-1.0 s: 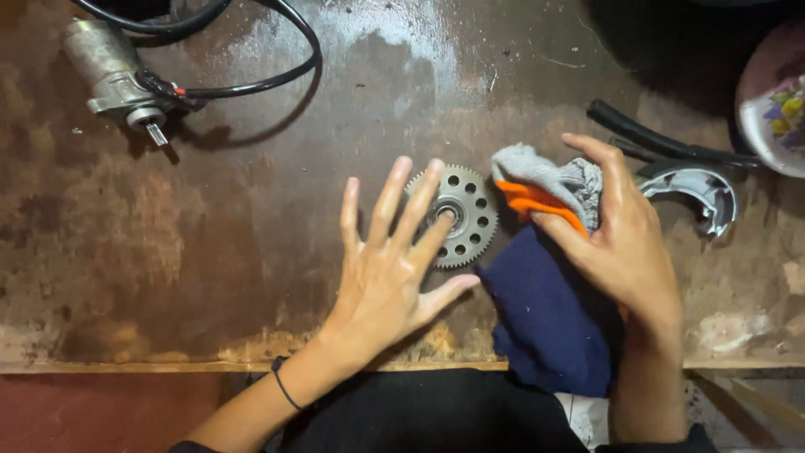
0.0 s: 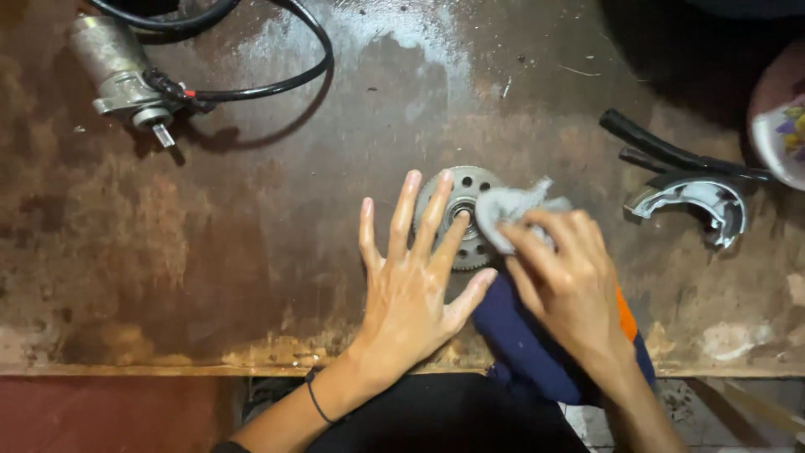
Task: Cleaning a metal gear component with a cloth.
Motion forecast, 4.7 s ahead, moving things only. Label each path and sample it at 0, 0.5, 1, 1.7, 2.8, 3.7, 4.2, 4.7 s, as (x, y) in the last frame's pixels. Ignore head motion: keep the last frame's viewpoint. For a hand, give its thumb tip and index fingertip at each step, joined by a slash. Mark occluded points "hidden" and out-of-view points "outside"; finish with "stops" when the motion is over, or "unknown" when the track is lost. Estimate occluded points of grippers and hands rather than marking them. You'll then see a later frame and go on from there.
navy, orange and grey cloth: (553, 296) (531, 327) (543, 316) (561, 329) (534, 325) (671, 297) (754, 330) (668, 338)
left hand: (490, 278)/(461, 217) (487, 269)/(462, 218) (472, 253)/(465, 213) (474, 216)/(467, 83) (475, 280)/(490, 167) (477, 295)/(492, 179) (605, 375)/(642, 314) (747, 307)/(769, 257)
right hand: (513, 259)/(507, 226) (526, 306)/(513, 282) (538, 289)/(525, 247) (505, 309)/(489, 269) (492, 276)/(478, 246) (676, 307)/(670, 281) unknown

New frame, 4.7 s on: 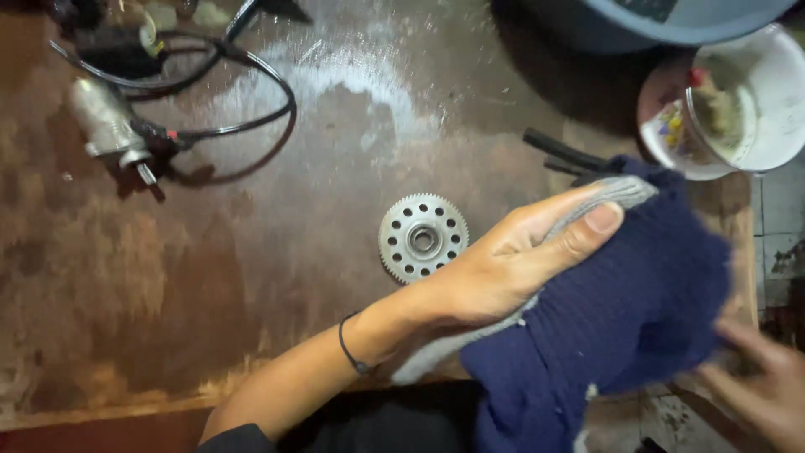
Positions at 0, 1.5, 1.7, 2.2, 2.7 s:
navy, orange and grey cloth: (604, 302) (706, 317) (571, 261) (520, 229) (529, 238)
left hand: (603, 212)/(630, 190) (600, 304)/(656, 262) (463, 324)/(468, 278) (408, 282)/(384, 173) (406, 282)/(402, 180)

